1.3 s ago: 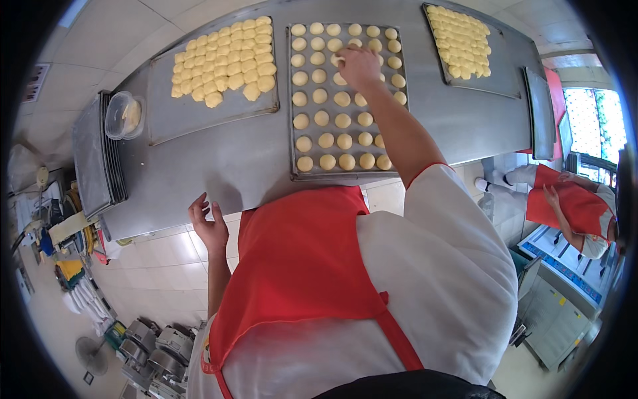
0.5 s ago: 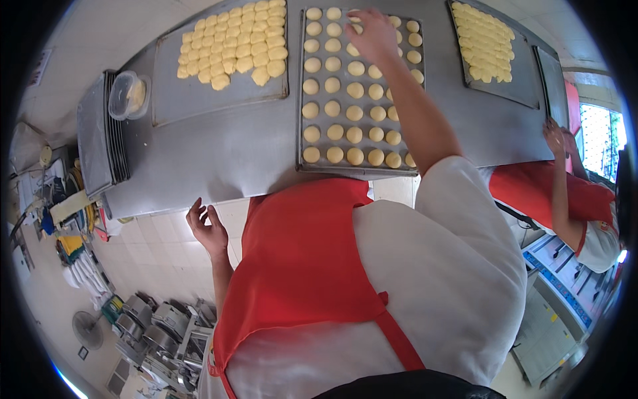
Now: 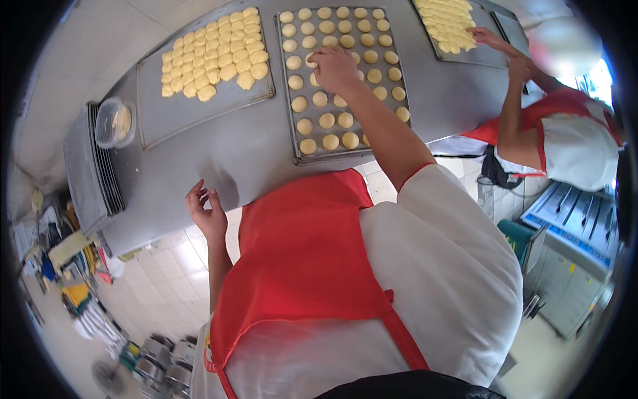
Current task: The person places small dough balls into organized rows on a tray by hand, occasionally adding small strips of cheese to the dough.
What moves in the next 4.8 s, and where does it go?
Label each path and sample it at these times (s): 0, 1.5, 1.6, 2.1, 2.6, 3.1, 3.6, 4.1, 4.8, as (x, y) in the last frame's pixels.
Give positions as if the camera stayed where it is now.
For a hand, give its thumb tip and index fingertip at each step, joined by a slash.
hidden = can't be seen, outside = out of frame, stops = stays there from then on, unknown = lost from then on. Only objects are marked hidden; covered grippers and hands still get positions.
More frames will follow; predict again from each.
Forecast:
small dough ball: (206, 93) (210, 100) (185, 124) hidden hidden hidden hidden (101, 206) (99, 214)
small dough ball: (245, 81) (245, 82) (238, 88) hidden hidden hidden hidden (104, 205) (103, 209)
left hand: (211, 189)/(203, 181) (211, 107)/(211, 97) (182, 134)/(180, 124) (180, 169)/(181, 163) (176, 174)/(176, 168) (174, 178)/(174, 173) (179, 186)/(173, 178) (105, 209)/(98, 200) (97, 215)/(87, 203)
right hand: (318, 67)/(312, 59) (247, 86)/(245, 79) (235, 91)/(233, 83) (208, 170)/(208, 165) (211, 163)/(206, 155) (220, 164)/(211, 155) (226, 168)/(215, 162) (109, 208)/(103, 201) (125, 175)/(120, 161)

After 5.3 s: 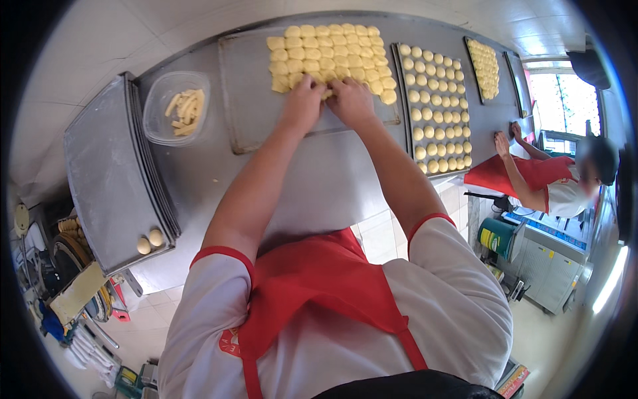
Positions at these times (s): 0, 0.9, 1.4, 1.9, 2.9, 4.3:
small dough ball: (315, 88) hidden hidden hidden (125, 243) (122, 251)
small dough ball: (329, 93) hidden hidden hidden (133, 242) (132, 245)
left hand: (323, 104)/(323, 92) (259, 222)/(257, 211) (289, 212)/(290, 204) (294, 191)/(292, 184) (130, 244)/(121, 233) (270, 130)/(269, 120)
right hand: (335, 99)/(333, 89) (346, 191)/(343, 183) (327, 201)/(317, 195) (307, 188)/(299, 184) (141, 242)/(128, 233) (418, 154)/(424, 146)

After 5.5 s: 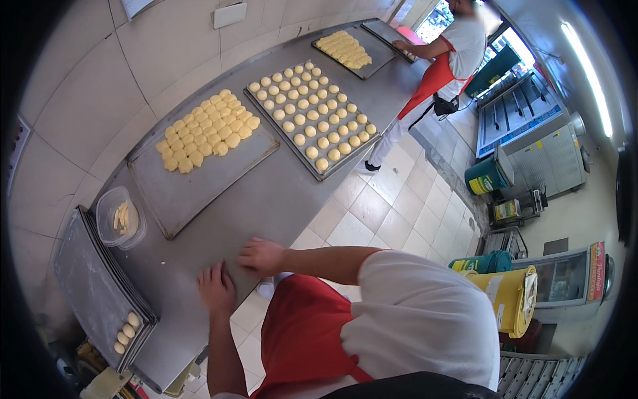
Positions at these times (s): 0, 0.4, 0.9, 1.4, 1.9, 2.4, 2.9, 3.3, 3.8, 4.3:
small dough ball: hidden hidden hidden (191, 282) (107, 356) stops
small dough ball: hidden hidden hidden (249, 229) (109, 350) (115, 350) stops
small dough ball: hidden hidden hidden hidden hidden hidden hidden (195, 164) (179, 263) hidden
small dough ball: hidden hidden hidden hidden hidden hidden hidden (225, 148) (278, 197) hidden
left hand: (218, 272)/(216, 262) (223, 273)/(221, 266) (219, 256)/(216, 250) (201, 278)/(189, 275) (113, 354)/(102, 346) (121, 360)/(116, 352) (123, 356)/(115, 345) (157, 234)/(149, 217) (184, 275)/(179, 268) (202, 260)/(198, 252)
right hand: (245, 265)/(240, 259) (250, 261)/(240, 255) (239, 256)/(229, 253) (255, 232)/(245, 226) (116, 347)/(105, 342) (125, 348)/(117, 345) (135, 272)/(123, 258) (234, 167)/(234, 152) (289, 206)/(285, 194) (263, 196)/(262, 191)

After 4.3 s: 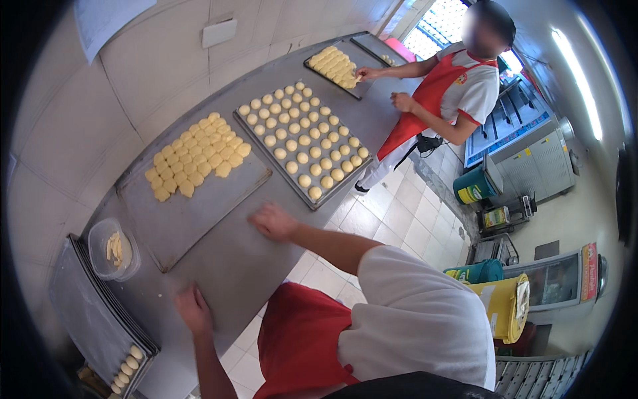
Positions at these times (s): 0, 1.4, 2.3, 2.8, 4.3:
small dough ball: hidden hidden (213, 293) (122, 338) (120, 346)
small dough ball: hidden hidden (257, 247) (124, 334) (123, 335)
left hand: (198, 292)/(193, 284) (218, 285)/(217, 279) (221, 303)/(207, 293) (126, 343)/(114, 332) (113, 337)/(92, 314)
right hand: (255, 227)/(254, 221) (246, 275)/(237, 271) (260, 253)/(250, 249) (132, 336)/(120, 331) (189, 225)/(182, 209)

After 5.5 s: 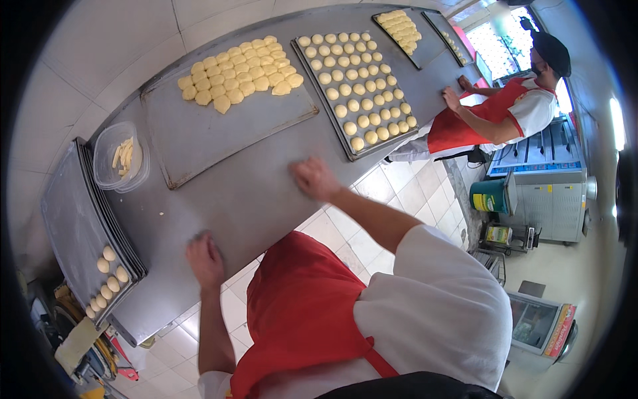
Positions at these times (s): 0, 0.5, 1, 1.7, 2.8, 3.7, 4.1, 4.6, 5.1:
small dough ball: (203, 98) (203, 98) (203, 98) hidden hidden (178, 177) hidden hidden hidden
left hand: (213, 238)/(209, 229) (223, 239)/(223, 230) (231, 223)/(233, 214) (210, 224)/(205, 217) (105, 248)/(100, 233) (187, 197)/(178, 191) (223, 220)/(217, 209) (212, 217)/(209, 209) (207, 221)/(203, 215)
right hand: (295, 176)/(292, 172) (286, 195)/(279, 188) (263, 202)/(255, 194) (273, 180)/(263, 174) (114, 240)/(102, 230) (292, 172)/(287, 162) (256, 199)/(253, 194) (259, 179)/(252, 174) (263, 184)/(254, 176)

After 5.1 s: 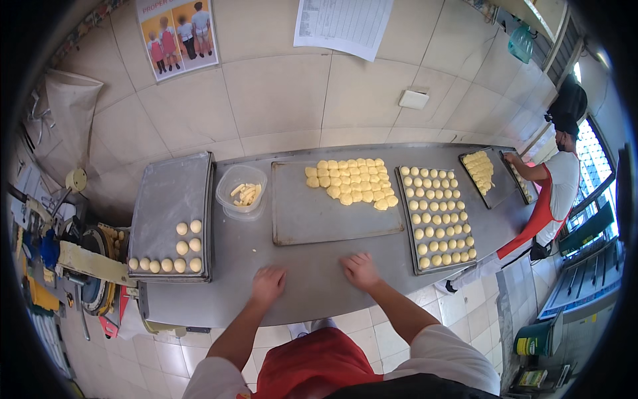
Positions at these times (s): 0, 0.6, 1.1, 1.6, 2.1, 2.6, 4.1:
small dough ball: hidden hidden hidden (267, 276) (187, 209) stops
small dough ball: hidden hidden hidden (335, 274) (200, 208) stops
left hand: (286, 276)/(285, 271) (305, 291)/(305, 285) (306, 274)/(307, 271) (274, 281)/(265, 271) (190, 214)/(189, 200) (187, 209)/(187, 190) (286, 291)/(288, 281)
right hand: (344, 271)/(340, 261) (327, 298)/(323, 293) (319, 282)/(315, 277) (332, 279)/(328, 270) (203, 214)/(197, 204) (215, 212)/(212, 195) (360, 270)/(357, 265)

